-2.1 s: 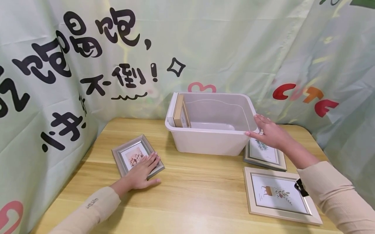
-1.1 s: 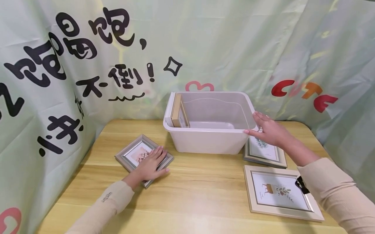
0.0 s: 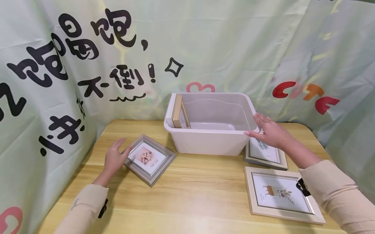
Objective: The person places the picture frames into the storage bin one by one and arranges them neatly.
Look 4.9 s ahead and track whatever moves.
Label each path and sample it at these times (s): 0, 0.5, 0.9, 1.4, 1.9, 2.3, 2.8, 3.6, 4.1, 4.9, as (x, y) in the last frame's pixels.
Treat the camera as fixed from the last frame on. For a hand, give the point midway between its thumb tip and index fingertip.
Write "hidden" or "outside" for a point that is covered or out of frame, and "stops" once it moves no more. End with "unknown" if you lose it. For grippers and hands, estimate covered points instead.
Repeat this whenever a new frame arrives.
gray picture frame with pink flower print: (146, 158) (147, 158) (147, 158) (146, 158) (146, 156) (146, 155) (147, 151) (147, 146) (149, 143) (148, 133)
left hand: (130, 143) (127, 152) (128, 154) (126, 154) (125, 152) (124, 144) (124, 137) (128, 132) (135, 131) (140, 122)

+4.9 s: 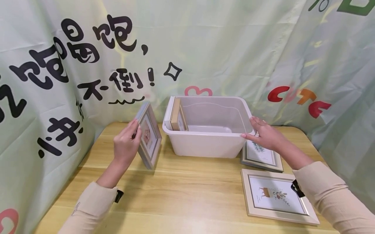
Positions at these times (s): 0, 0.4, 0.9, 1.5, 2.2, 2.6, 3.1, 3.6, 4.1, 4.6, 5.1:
gray picture frame with pink flower print: (148, 135) (146, 125) (143, 107) (144, 98) (154, 88) (167, 87) (178, 91) (184, 95) (186, 105) (185, 112) (186, 115)
left hand: (140, 123) (139, 111) (135, 93) (134, 80) (142, 66) (155, 65) (171, 73) (179, 80) (183, 92) (186, 105) (189, 108)

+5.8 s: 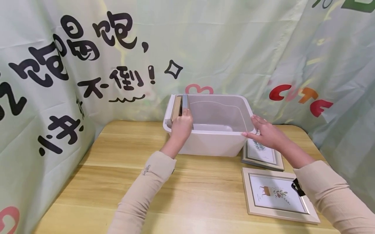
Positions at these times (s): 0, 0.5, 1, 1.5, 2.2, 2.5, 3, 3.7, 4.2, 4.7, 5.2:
left hand: (190, 113) (189, 115) (181, 107) (174, 117) (175, 126) stops

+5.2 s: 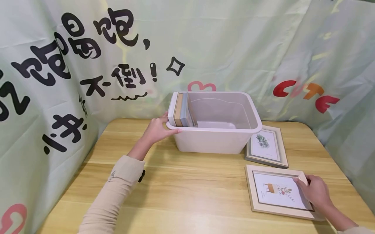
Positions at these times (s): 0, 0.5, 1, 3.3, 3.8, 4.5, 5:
cream picture frame with deer print: (282, 191) (281, 191) (281, 191) hidden (313, 167) (308, 163) (310, 160)

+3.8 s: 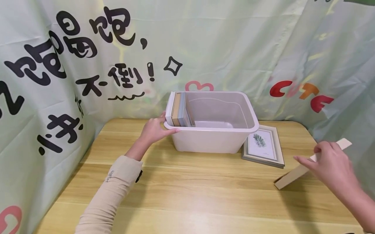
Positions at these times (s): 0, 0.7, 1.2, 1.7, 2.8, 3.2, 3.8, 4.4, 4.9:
cream picture frame with deer print: (309, 166) (303, 162) (306, 159) (310, 140) (286, 96) (268, 89) (247, 94) (226, 102) (213, 106)
right hand: (308, 157) (314, 153) (321, 147) (333, 129) (313, 83) (295, 72) (268, 79) (240, 92) (223, 98)

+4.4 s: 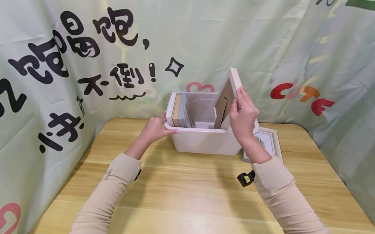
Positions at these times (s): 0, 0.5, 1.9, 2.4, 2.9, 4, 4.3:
cream picture frame with deer print: (227, 103) (214, 107) (197, 115) (191, 114) stops
right hand: (241, 93) (224, 100) (197, 114) (191, 118) (186, 119) (209, 108) (217, 112)

